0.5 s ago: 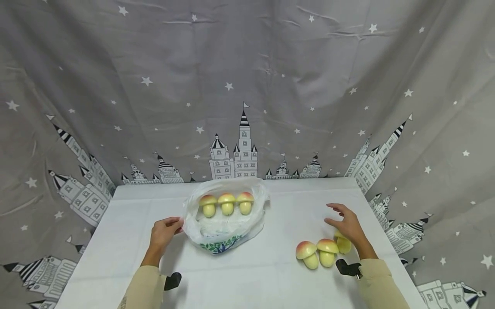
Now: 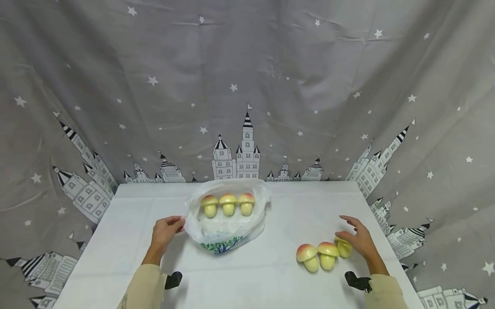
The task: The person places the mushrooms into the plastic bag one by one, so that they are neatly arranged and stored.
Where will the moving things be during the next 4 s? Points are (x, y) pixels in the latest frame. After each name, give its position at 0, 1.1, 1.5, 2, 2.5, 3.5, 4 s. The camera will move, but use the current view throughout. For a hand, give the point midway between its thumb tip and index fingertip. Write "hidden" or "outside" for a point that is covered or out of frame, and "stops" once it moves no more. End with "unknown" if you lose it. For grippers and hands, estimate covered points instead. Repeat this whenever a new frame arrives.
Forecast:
yellow toy mushroom with red-tipped cap: (343, 247) (344, 243) (343, 242) (340, 239) (339, 232) (314, 215) (297, 206)
right hand: (328, 224) (332, 234) (333, 234) (332, 232) (332, 225) (305, 207) (289, 200)

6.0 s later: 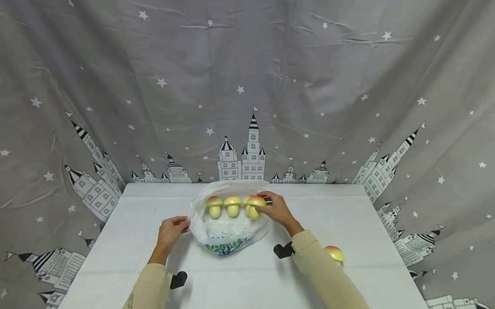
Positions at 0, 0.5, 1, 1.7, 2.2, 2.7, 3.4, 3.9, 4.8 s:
yellow toy mushroom with red-tipped cap: (254, 206) (247, 209) (237, 212) (223, 218) (218, 223) stops
right hand: (248, 201) (237, 203) (227, 206) (213, 214) (207, 219) (205, 221) (205, 220) (221, 211) (265, 208)

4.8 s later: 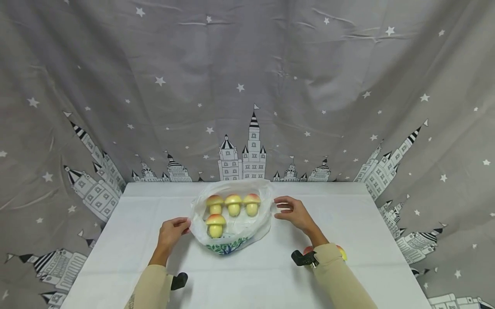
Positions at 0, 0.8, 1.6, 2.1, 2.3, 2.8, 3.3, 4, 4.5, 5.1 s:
yellow toy mushroom with red-tipped cap: (342, 254) (342, 254) (342, 254) (336, 258) (336, 258) (333, 251) (331, 236) (318, 224) (306, 221) (289, 217)
right hand: (266, 207) (302, 216) (319, 238) (321, 250) (322, 251) (320, 244) (319, 229) (308, 217) (296, 214) (281, 211)

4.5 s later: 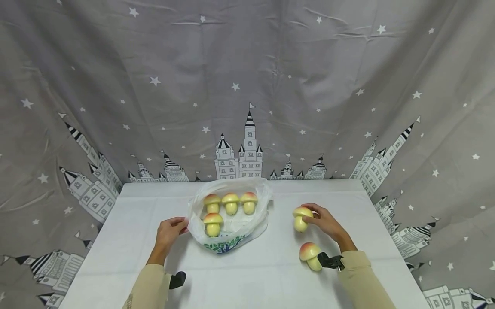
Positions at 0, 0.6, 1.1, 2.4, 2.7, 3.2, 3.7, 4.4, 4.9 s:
yellow toy mushroom with red-tipped cap: (302, 218) (286, 214) (273, 213) (239, 214) (236, 217) (232, 223) (232, 223) (237, 223) (237, 223)
right hand: (293, 211) (277, 209) (265, 206) (231, 208) (227, 211) (224, 217) (223, 217) (242, 207) (264, 212)

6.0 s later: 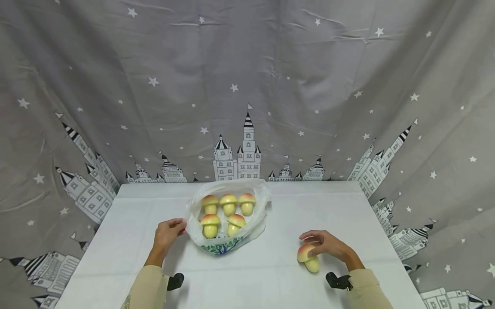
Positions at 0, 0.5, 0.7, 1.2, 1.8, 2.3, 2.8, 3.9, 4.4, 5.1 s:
yellow toy mushroom with red-tipped cap: (309, 257) (309, 257) (310, 257) (300, 246) (287, 235) (282, 230) (273, 222) (249, 209) (248, 216) (245, 219)
right hand: (295, 245) (297, 254) (296, 251) (288, 239) (278, 228) (273, 223) (265, 215) (243, 204) (239, 212) (238, 215)

